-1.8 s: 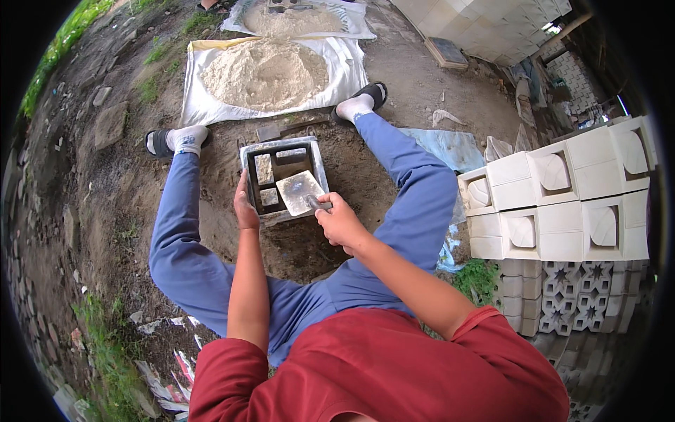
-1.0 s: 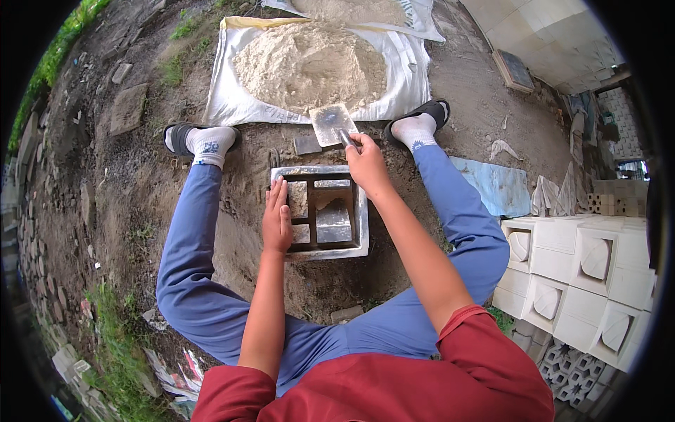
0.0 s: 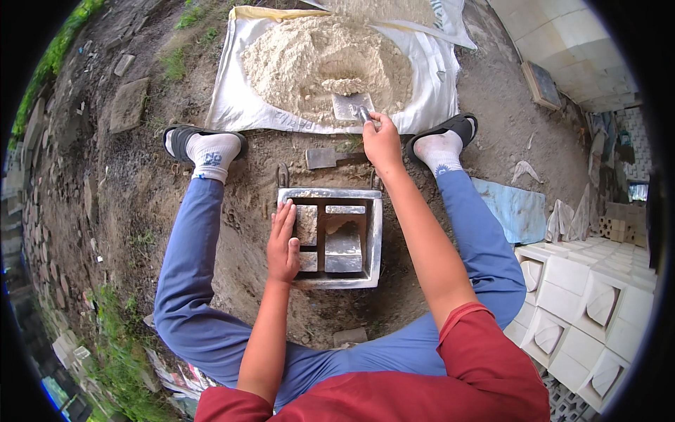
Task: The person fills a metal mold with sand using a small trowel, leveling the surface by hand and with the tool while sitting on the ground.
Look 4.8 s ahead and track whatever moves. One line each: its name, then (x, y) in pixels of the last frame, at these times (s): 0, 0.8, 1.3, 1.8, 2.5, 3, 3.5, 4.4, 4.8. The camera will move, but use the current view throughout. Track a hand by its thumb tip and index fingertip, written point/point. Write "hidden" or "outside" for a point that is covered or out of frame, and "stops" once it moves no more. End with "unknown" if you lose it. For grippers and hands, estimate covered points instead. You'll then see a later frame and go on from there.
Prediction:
small square-bladed metal trowel: (353, 105) (356, 117) (356, 236) (342, 248) (312, 254) (317, 257) (319, 262) (382, 186) (394, 196)
right hand: (364, 123)/(367, 118) (386, 152)/(383, 138) (418, 241)/(406, 226) (394, 230)/(375, 225) (329, 225)/(313, 226) (332, 228)/(315, 230) (334, 231)/(319, 231) (436, 189)/(423, 174) (448, 212)/(441, 196)

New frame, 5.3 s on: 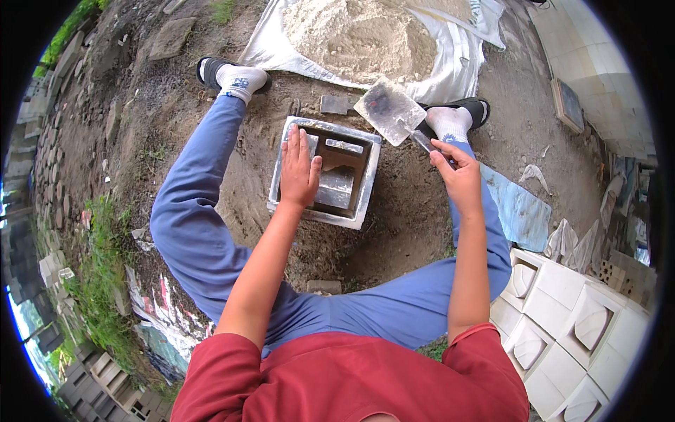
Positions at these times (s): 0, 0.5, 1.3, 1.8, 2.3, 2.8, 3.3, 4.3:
small square-bladed metal trowel: (398, 118) (397, 115) (401, 110) (400, 111) (395, 105) (409, 120) (380, 113) (371, 85)
left hand: (319, 156)/(302, 130) (337, 164)/(321, 136) (353, 192)/(364, 162) (350, 188)/(351, 151) (358, 215)/(354, 183) (360, 190)/(346, 173) (311, 165)/(305, 139) (310, 165)/(298, 137)
right hand: (433, 154)/(433, 143) (428, 150)/(428, 142) (429, 145)/(431, 137) (427, 145)/(429, 138) (423, 140)/(425, 132) (428, 143)/(427, 136) (399, 127)/(398, 122) (384, 96)/(383, 95)

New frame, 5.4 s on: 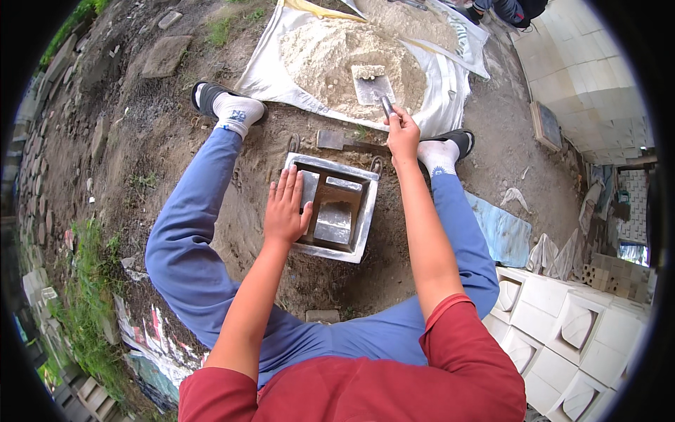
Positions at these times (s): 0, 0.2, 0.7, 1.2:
small square-bladed metal trowel: (376, 92) (373, 101) (372, 189) (358, 202)
right hand: (392, 114)/(392, 108) (397, 130)/(395, 122) (420, 208)/(413, 196) (399, 213)/(393, 203)

